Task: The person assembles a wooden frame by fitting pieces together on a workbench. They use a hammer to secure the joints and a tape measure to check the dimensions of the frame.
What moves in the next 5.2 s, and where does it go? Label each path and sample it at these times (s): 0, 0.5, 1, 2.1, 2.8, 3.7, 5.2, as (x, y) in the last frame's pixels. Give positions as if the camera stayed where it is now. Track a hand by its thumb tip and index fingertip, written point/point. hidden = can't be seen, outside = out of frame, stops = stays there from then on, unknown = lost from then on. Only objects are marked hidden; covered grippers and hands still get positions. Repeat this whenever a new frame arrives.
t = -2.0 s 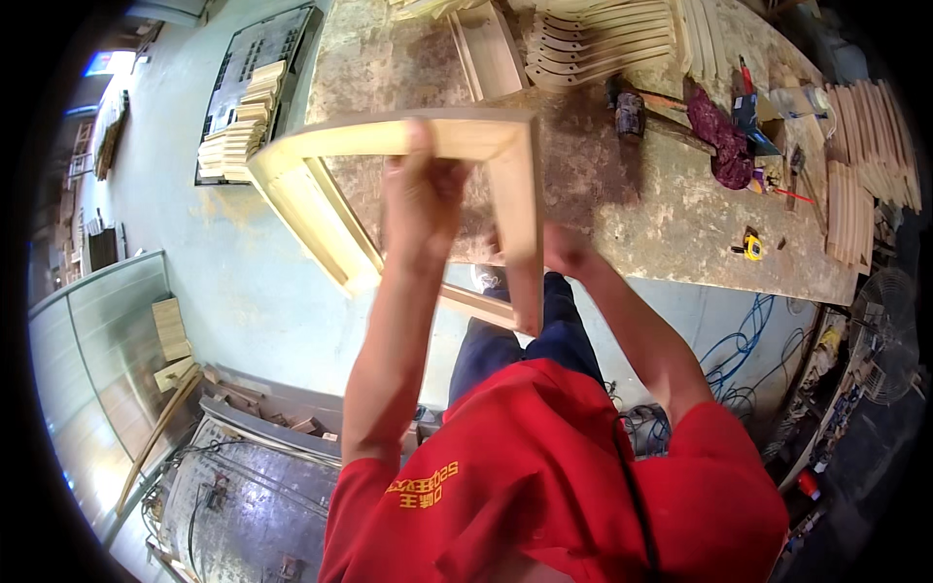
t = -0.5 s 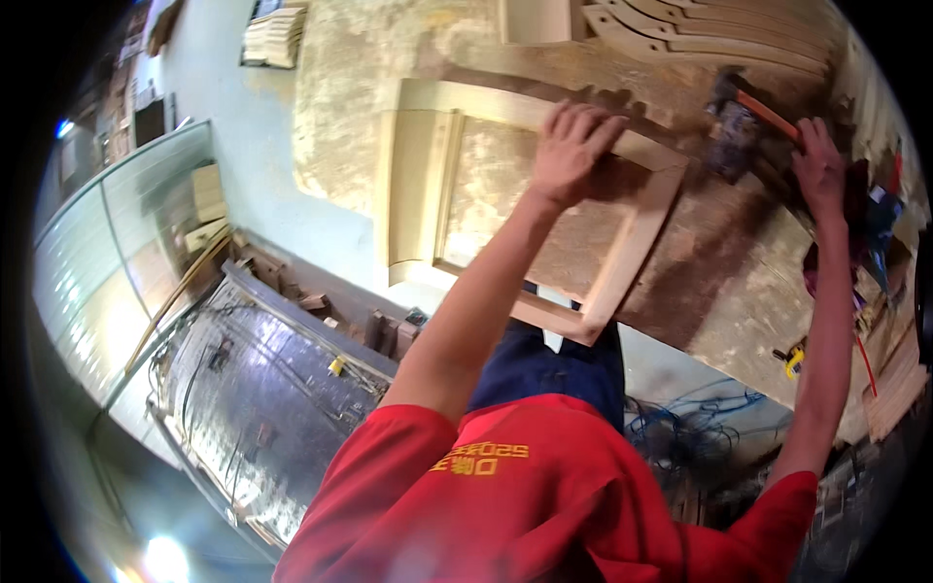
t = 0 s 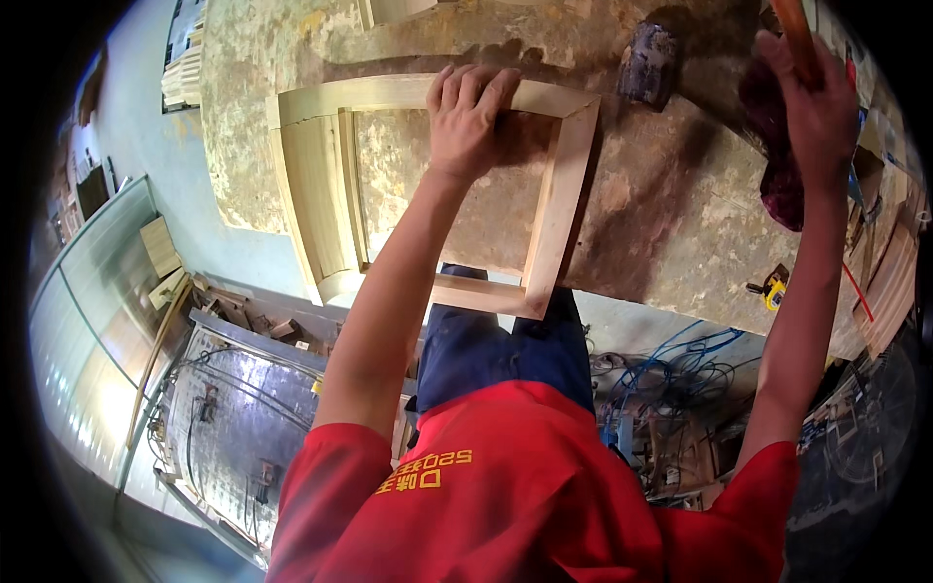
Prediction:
light wooden frame: (437, 197) (436, 189) (436, 191) (433, 197) (400, 183) (328, 279) (374, 287)
claw hammer with orange handle: (795, 36) (649, 213) (624, 187) (642, 190) stops
yellow tape measure: (774, 291) (774, 291) (774, 291) hidden (733, 272) (707, 273) (707, 273)
left hand: (519, 112)/(518, 74) (514, 114)/(521, 71) (511, 113)/(517, 74) (556, 234)/(525, 184) (498, 265)/(483, 221) (227, 380)/(225, 354) (283, 352)/(292, 335)
right hand: (771, 47)/(781, 30) (654, 231)/(629, 247) (636, 206)/(611, 226) (759, 248)/(787, 241) (721, 267)/(737, 256) (552, 198)/(537, 167) (649, 153)/(595, 170)

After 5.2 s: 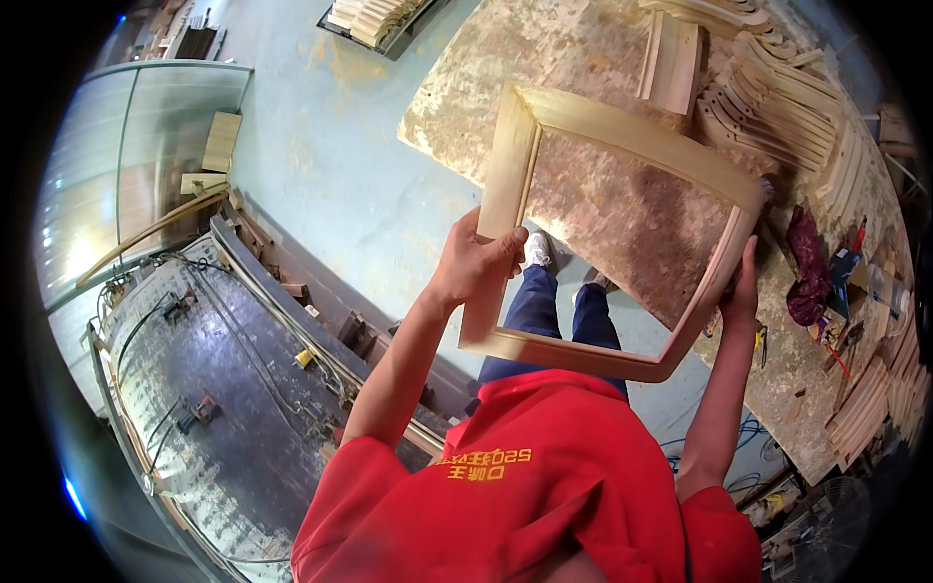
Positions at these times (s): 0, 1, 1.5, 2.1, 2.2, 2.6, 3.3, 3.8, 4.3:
light wooden frame: (612, 233) (606, 230) (605, 227) (603, 214) (604, 211) (603, 216) (567, 221) (552, 213) (548, 209)
left hand: (526, 230)/(517, 229) (517, 233)/(511, 229) (502, 214)/(508, 215) (495, 225)/(495, 216) (498, 226)/(498, 216) (503, 226)/(501, 219) (466, 221)/(472, 224) (451, 230)/(460, 232) (462, 234)/(457, 236)
right hand: (757, 239)/(725, 241) (759, 229)/(727, 229) (759, 215)/(732, 213) (761, 213)/(734, 203) (759, 215)/(732, 204) (753, 217)/(727, 207) (713, 181)/(692, 185) (683, 168)/(672, 181) (634, 133)/(639, 149)

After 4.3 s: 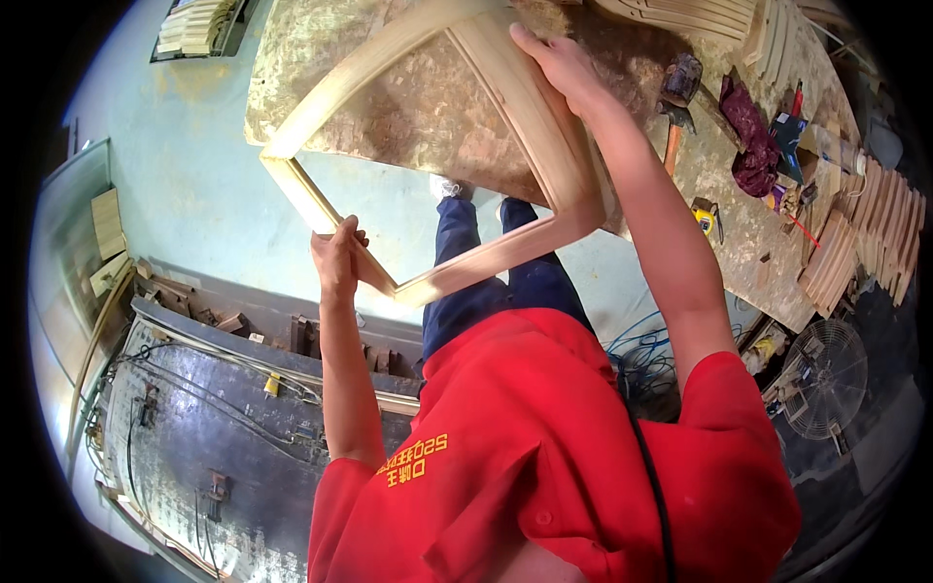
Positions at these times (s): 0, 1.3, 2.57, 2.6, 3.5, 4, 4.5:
light wooden frame: (434, 153) (443, 121) (464, 106) (464, 106) (464, 106) (464, 106) (458, 115)
yellow tape measure: (704, 220) (704, 220) (704, 220) (704, 220) (661, 271) (596, 288) (641, 150)
maroon cloth rag: (748, 138) (772, 159) (578, 260) (583, 260) (588, 302) (442, 333) (445, 270)
left hand: (351, 219)/(348, 222) (419, 200)/(428, 207) (576, 274)/(559, 258) (586, 279)/(569, 261) (570, 320)/(583, 299) (421, 322)/(421, 313) (435, 222)/(440, 230)
right hand: (513, 36)/(524, 52) (781, 187)/(794, 176) (776, 190)/(781, 182) (773, 180)/(776, 174) (652, 269)/(645, 258) (591, 290)/(586, 282) (628, 139)/(631, 139)

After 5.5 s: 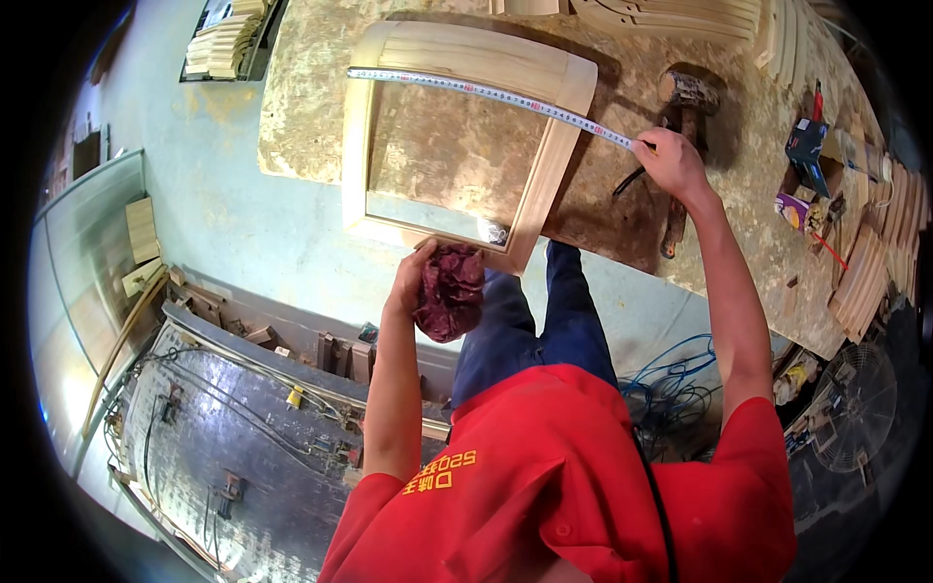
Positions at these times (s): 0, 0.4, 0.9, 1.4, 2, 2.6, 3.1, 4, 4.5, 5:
light wooden frame: (459, 146) (461, 141) (458, 147) (458, 147) (458, 147) (458, 147) (458, 147) (458, 147) (458, 147) (367, 66)
yellow tape measure: (649, 150) (650, 161) (589, 270) (564, 315) (549, 317) (537, 308) (539, 305) (531, 321) (461, 364) (465, 377)
maroon cloth rag: (449, 291) (452, 290) (422, 302) (449, 231) (433, 216) (419, 282) (431, 287) (282, 166) (305, 81) (305, 81)
left hand: (435, 240)/(454, 243) (437, 241)/(452, 242) (421, 268)/(428, 265) (466, 177)/(468, 180) (454, 181)/(453, 179) (430, 231)/(438, 237) (444, 238)/(451, 243) (292, 119)/(287, 121) (403, 154)/(405, 122) (329, 200)/(354, 127)
right hand: (638, 141)/(647, 147) (638, 154)/(644, 157) (582, 266)/(583, 267) (557, 309)/(559, 310) (544, 310)/(545, 313) (534, 303)/(535, 304) (536, 300)/(537, 303) (528, 318)/(529, 321) (471, 354)/(463, 353) (479, 371)/(471, 368)

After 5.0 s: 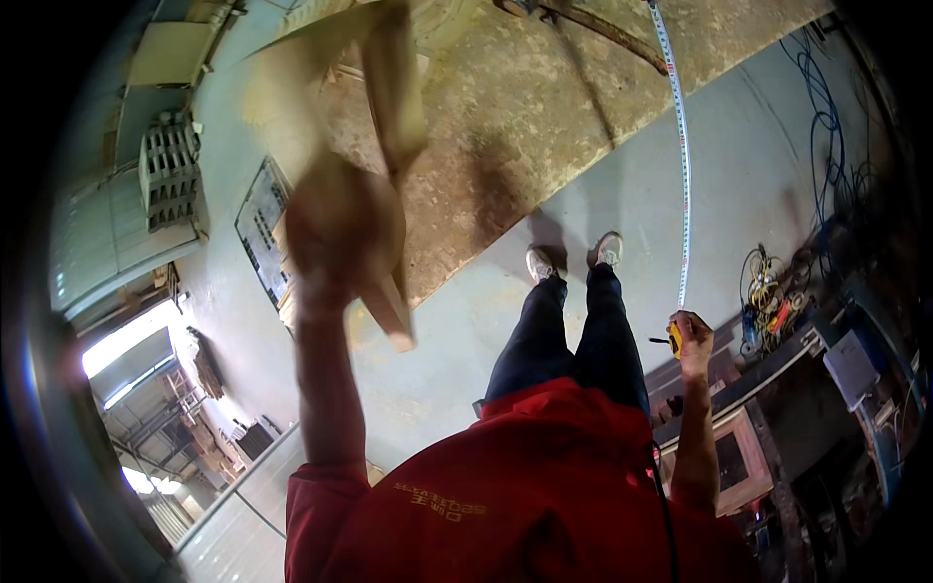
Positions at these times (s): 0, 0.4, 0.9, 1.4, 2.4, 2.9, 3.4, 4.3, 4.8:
light wooden frame: (347, 153) (433, 194) (498, 193) stops
yellow tape measure: (678, 334) (703, 291) (702, 260) (664, 260) (661, 238) (659, 237) (604, 359) (492, 351) (486, 346)
left hand: (383, 215)/(365, 175) (424, 300)/(419, 276) (536, 277)/(549, 272) (487, 236)/(504, 238) (473, 206)/(481, 215) (467, 206)/(476, 215) (515, 205)/(513, 216) (504, 179)/(500, 184) (503, 176)/(495, 180)
right hand: (681, 315)/(675, 321) (701, 275)/(696, 283) (696, 257)/(700, 257) (657, 256)/(662, 259) (655, 233)/(659, 237) (653, 232)/(657, 235) (601, 353)/(601, 357) (497, 344)/(491, 348) (488, 340)/(483, 342)

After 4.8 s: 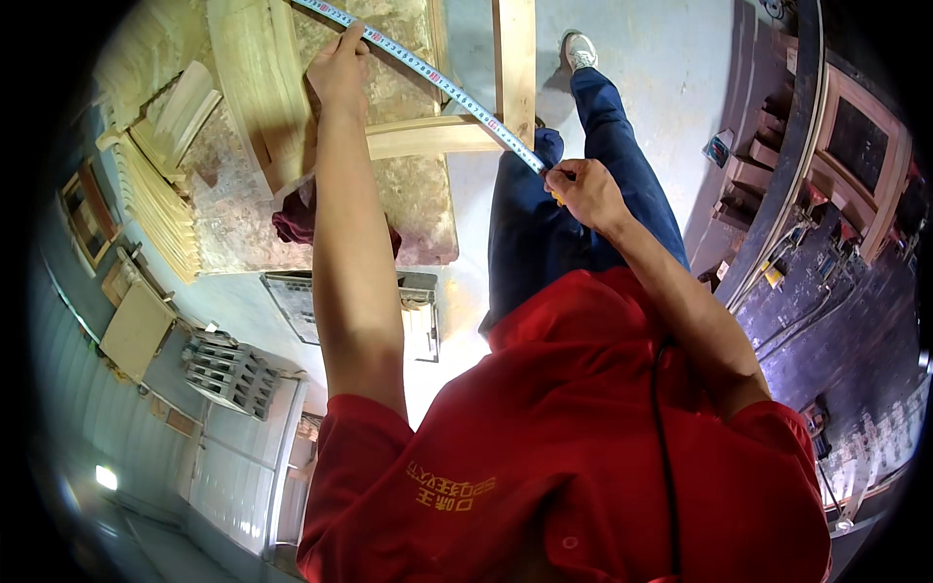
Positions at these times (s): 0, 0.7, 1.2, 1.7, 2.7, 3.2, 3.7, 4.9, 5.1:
light wooden frame: (386, 51) (386, 51) (386, 51) (401, 22) (369, 16) stops
yellow tape measure: (558, 187) (562, 187) (576, 188) (657, 150) (567, 21) (558, 24) (593, 37) (609, 45) (610, 45)
left hand: (363, 26)/(363, 38) (362, 25)/(362, 33) (411, 80)/(393, 69) (498, 106)/(469, 75) (198, 87)/(201, 83) (211, 73)/(210, 76) (193, 71)/(195, 82) (182, 69)/(194, 72) (185, 68)/(193, 73)
right hand: (553, 177)/(551, 186) (555, 174)/(554, 184) (570, 179)/(580, 193) (654, 142)/(655, 149) (558, 14)/(568, 21) (550, 19)/(561, 24) (591, 34)/(594, 35) (604, 38)/(609, 41) (604, 36)/(609, 41)

